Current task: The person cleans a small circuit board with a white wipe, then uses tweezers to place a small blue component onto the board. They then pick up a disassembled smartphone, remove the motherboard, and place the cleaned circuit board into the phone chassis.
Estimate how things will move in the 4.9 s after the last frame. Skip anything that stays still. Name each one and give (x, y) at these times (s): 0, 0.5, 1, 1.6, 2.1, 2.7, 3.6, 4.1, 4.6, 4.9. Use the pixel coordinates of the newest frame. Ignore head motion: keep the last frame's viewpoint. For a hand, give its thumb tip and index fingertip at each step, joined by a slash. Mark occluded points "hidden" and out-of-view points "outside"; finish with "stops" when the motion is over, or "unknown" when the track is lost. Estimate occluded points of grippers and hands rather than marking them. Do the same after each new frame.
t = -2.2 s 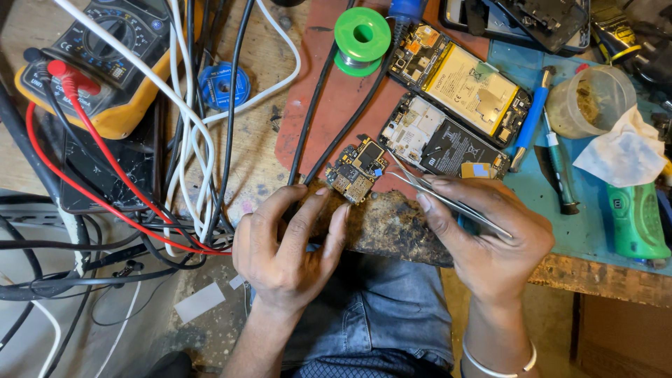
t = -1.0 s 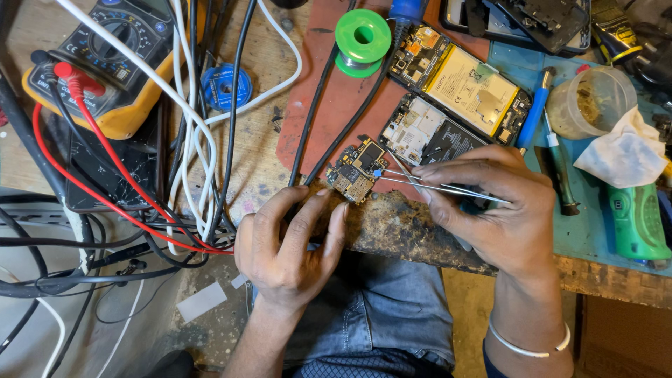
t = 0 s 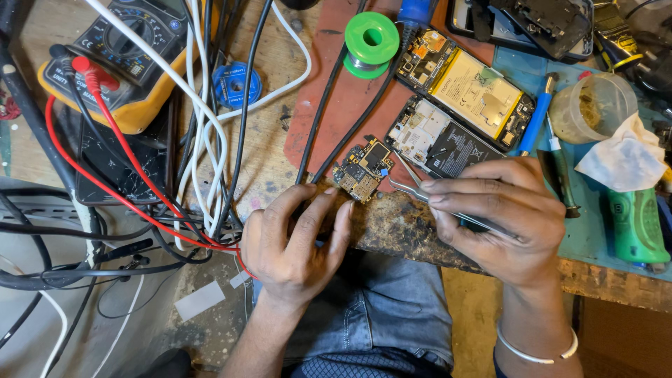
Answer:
curved metal tweezers: (458, 212) (453, 208) (448, 203) (472, 174) (461, 172) (461, 171) (444, 212) (439, 210) (439, 207) (444, 205)
right hand: (432, 208)/(439, 198) (428, 203)/(434, 195) (426, 204)/(432, 192) (446, 179)/(458, 159) (433, 177)/(445, 157) (430, 177)/(441, 158) (425, 211)/(443, 192) (418, 208)/(431, 192) (419, 205)/(432, 189) (422, 203)/(440, 185)

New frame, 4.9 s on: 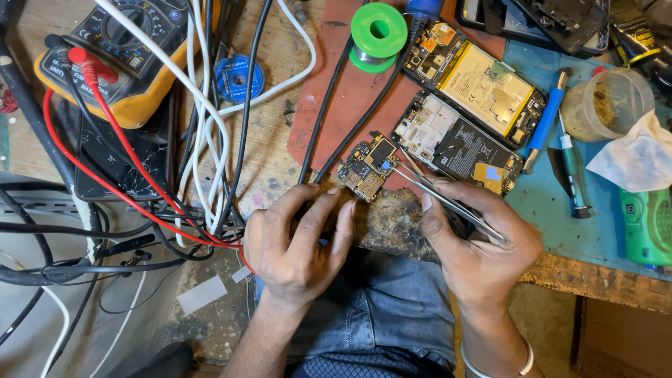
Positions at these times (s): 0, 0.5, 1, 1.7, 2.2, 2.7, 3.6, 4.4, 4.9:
curved metal tweezers: (450, 204) (440, 207) (443, 208) (440, 200) (442, 201) (445, 202) (441, 203) (492, 203) (495, 202)
left hand: (346, 202)/(331, 190) (346, 201)/(331, 189) (347, 201)/(332, 189) (347, 201)/(333, 191) (348, 201)/(333, 189) (348, 201)/(333, 189) (347, 201)/(333, 191) (402, 226)/(388, 153) (409, 235)/(382, 158)
right hand: (428, 200)/(446, 182) (419, 203)/(436, 185) (422, 201)/(440, 181) (426, 201)/(441, 180) (434, 196)/(448, 180) (434, 194)/(448, 178) (429, 196)/(440, 180) (443, 197)/(462, 182) (442, 191)/(460, 180)

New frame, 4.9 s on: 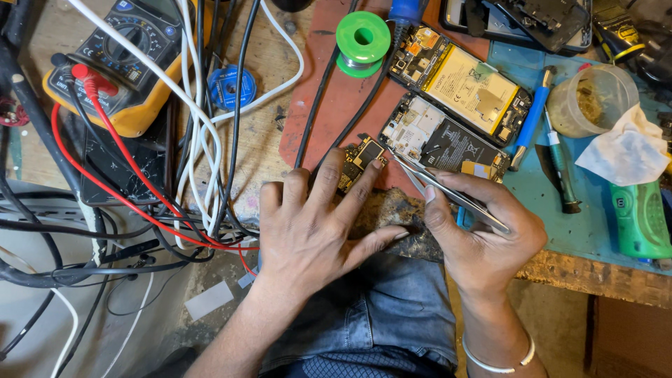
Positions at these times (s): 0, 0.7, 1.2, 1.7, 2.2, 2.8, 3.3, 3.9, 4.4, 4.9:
curved metal tweezers: (454, 193) (444, 199) (437, 199) (439, 198) (577, 206) (549, 194) stops
thin metal shield plate: (476, 170) (476, 170) (476, 170) (476, 170) (476, 170) (476, 170) (480, 183) (444, 179) (419, 186) (408, 211)
left hand: (401, 234)/(372, 159) (387, 212)/(351, 143) (372, 198)/(339, 140) (372, 198)/(341, 141) (365, 208)/(325, 164) (360, 208)/(324, 163) (360, 209)/(327, 164) (366, 209)/(330, 160) (367, 208)/(331, 159) (387, 230)/(392, 203)
right hand: (432, 190)/(450, 178) (421, 196)/(434, 177) (418, 195)/(430, 176) (416, 199)/(429, 179) (556, 223)/(569, 214) (502, 211)/(523, 192) (472, 193)/(498, 179) (454, 191)/(470, 176) (438, 198)/(453, 176) (414, 232)/(423, 211)

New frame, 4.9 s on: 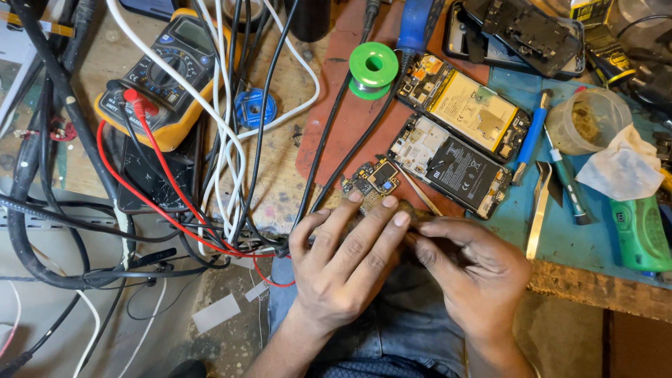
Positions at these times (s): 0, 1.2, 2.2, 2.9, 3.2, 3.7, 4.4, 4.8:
small phone circuit board: (373, 181) (373, 181) (373, 181) (373, 181) (373, 181) (370, 186) (364, 192) (352, 164)
thin metal shield plate: (415, 223) (404, 251) (389, 273) (437, 136) (408, 169) (402, 175) (400, 176) (407, 164)
small blue thermal pad: (387, 186) (387, 186) (387, 186) (387, 186) (387, 186) (387, 186) (382, 193) (371, 170)
left hand: (395, 240)/(400, 214) (406, 271)/(397, 250) (397, 305)/(372, 253) (388, 224)/(351, 176) (382, 218)/(346, 174) (380, 215)/(341, 171) (367, 226)/(329, 184) (351, 202)/(316, 151)
right hand: (420, 244)/(429, 224) (406, 280)/(417, 233) (411, 281)/(409, 252) (460, 146)/(457, 130) (433, 173)/(426, 154) (423, 179)/(413, 155) (428, 180)/(415, 149) (432, 171)/(428, 132)

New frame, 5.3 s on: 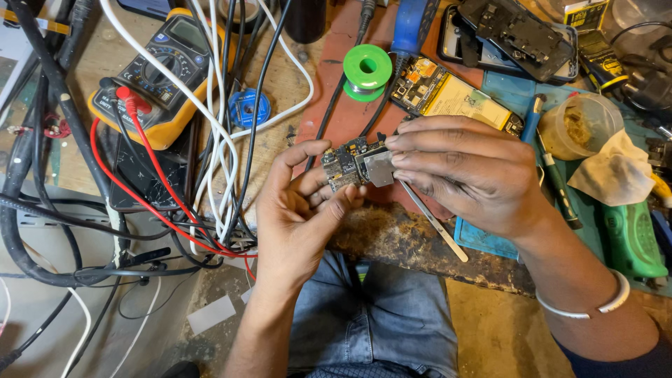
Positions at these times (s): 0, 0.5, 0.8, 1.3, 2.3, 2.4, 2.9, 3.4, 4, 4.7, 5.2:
small phone circuit board: (353, 165) (349, 169) (347, 171) (347, 171) (350, 178) (351, 178) (348, 190) (349, 194) (362, 191) (366, 196) (362, 191)
thin metal shield plate: (379, 168) (369, 174) (368, 177) (368, 177) (371, 181) (370, 182) (368, 185) (368, 189) (368, 190) stops
left hand: (348, 193)/(324, 145) (349, 188)/(326, 153) (352, 185)/(324, 158) (350, 188)/(321, 159) (353, 191)/(322, 170) (355, 190)/(322, 166) (362, 199)/(358, 181) (364, 201)/(359, 190) (362, 204)/(355, 188) (368, 209)/(362, 191) (360, 209)/(349, 183)
right hand: (405, 176)/(398, 156) (388, 182)/(385, 164) (393, 190)/(383, 171) (387, 185)/(380, 169) (395, 181)/(390, 162) (394, 181)/(391, 163) (394, 188)/(386, 168) (393, 191)/(386, 177) (390, 194)/(384, 173) (388, 196)/(383, 185) (389, 191)/(386, 171)

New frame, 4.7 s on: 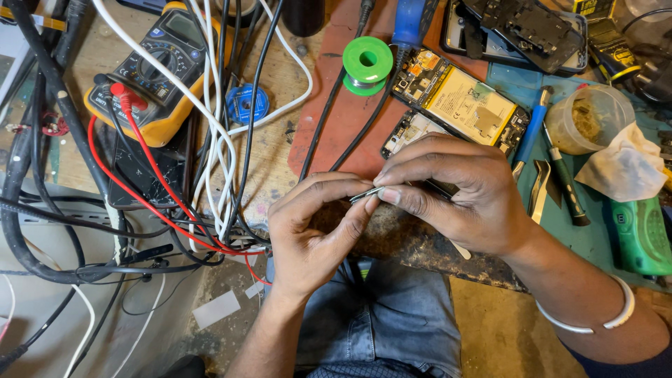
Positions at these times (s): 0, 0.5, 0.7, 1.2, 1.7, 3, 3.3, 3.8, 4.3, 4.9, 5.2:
small phone circuit board: (366, 193) (362, 188) (362, 192) (363, 195) (370, 189) (376, 180) (381, 168) (386, 184) (389, 188) stops
thin metal shield plate: (370, 194) (366, 191) (366, 191) (366, 192) (367, 192) (373, 167) (387, 153) (404, 170) (407, 179) (410, 190) (411, 191)
left hand: (368, 206)/(363, 187) (361, 206)/(350, 179) (365, 201)/(361, 181) (366, 205)/(361, 188) (350, 203)/(346, 184) (351, 196)/(342, 161) (397, 239)/(331, 137) (374, 229)/(349, 174) (359, 216)/(357, 201) (354, 204)/(359, 184) (356, 208)/(358, 184)
right hand: (389, 192)/(384, 181) (390, 188)/(387, 167) (388, 194)/(382, 175) (384, 197)/(382, 181) (382, 203)/(383, 176) (401, 187)/(400, 169) (405, 178)/(409, 164) (402, 206)/(394, 192) (398, 211)/(403, 201) (388, 223)/(386, 200) (390, 219)/(390, 199)

